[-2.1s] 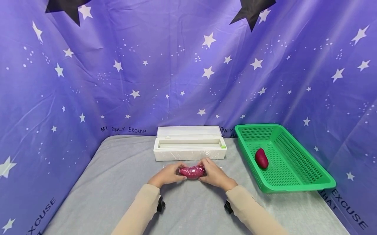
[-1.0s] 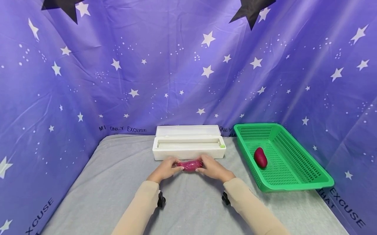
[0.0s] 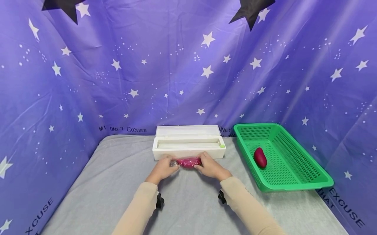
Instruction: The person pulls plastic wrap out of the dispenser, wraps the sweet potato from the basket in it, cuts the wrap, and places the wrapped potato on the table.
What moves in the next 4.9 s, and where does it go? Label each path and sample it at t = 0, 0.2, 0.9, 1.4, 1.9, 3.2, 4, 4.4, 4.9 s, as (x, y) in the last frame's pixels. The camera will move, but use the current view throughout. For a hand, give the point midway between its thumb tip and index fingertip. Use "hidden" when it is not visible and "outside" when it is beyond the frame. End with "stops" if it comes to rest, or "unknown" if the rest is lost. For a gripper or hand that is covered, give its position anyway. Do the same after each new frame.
small green slide cutter: (221, 146) (221, 146) (221, 146) (221, 146) (221, 146) (222, 148) (215, 146) (212, 146) (211, 147)
left hand: (180, 164) (178, 161) (160, 144) stops
right hand: (199, 164) (199, 164) (198, 163) (199, 162) (206, 150) (221, 147) (219, 147) (217, 147) (213, 147)

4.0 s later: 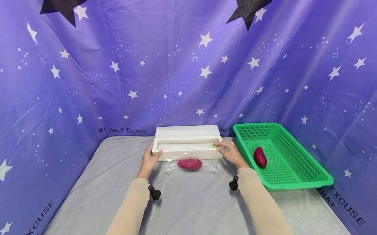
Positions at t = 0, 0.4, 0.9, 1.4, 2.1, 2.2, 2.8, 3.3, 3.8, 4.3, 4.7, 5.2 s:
small green slide cutter: (214, 146) (211, 146) (210, 147) (210, 147) (205, 146) (203, 146) (201, 146) (198, 146) (194, 147) (189, 147) (186, 147) (179, 147)
right hand: (218, 147) (217, 147) (213, 148) (212, 148) (209, 148) (209, 148) (205, 147) (201, 147) (197, 147) (192, 148) (188, 148) (182, 148)

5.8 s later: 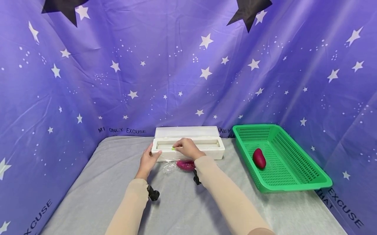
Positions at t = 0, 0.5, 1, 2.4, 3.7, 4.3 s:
small green slide cutter: (174, 148) (170, 148) (163, 149) (155, 149) stops
left hand: (158, 148) (158, 148) (158, 148) (157, 148) (159, 147) (180, 159)
right hand: (176, 149) (172, 149) (166, 149) (158, 148) (181, 148) (192, 156)

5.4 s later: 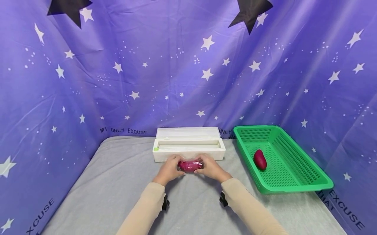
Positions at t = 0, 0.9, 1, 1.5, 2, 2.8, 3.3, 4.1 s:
purple sweet potato in plastic wrap: (190, 166) (189, 169) (189, 169) (189, 172) (191, 178) (191, 181) (191, 177) (190, 176)
left hand: (187, 169) (185, 171) (185, 171) (185, 176) (186, 181) (186, 183) (185, 178) (185, 175)
right hand: (197, 167) (196, 171) (196, 171) (197, 173) (199, 178) (201, 180) (199, 172) (197, 177)

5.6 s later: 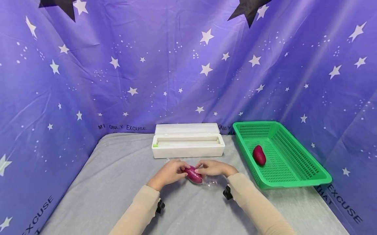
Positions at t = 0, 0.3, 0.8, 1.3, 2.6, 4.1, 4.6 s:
left hand: (191, 173) (192, 174) (191, 175) (193, 189) (192, 179) (193, 175) (192, 174)

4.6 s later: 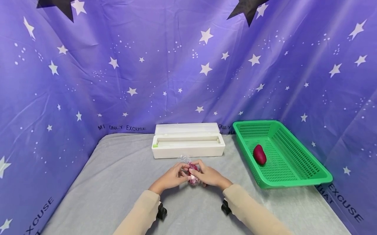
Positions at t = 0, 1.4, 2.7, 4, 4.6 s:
left hand: (192, 174) (190, 166) (194, 165) (195, 175) (194, 176)

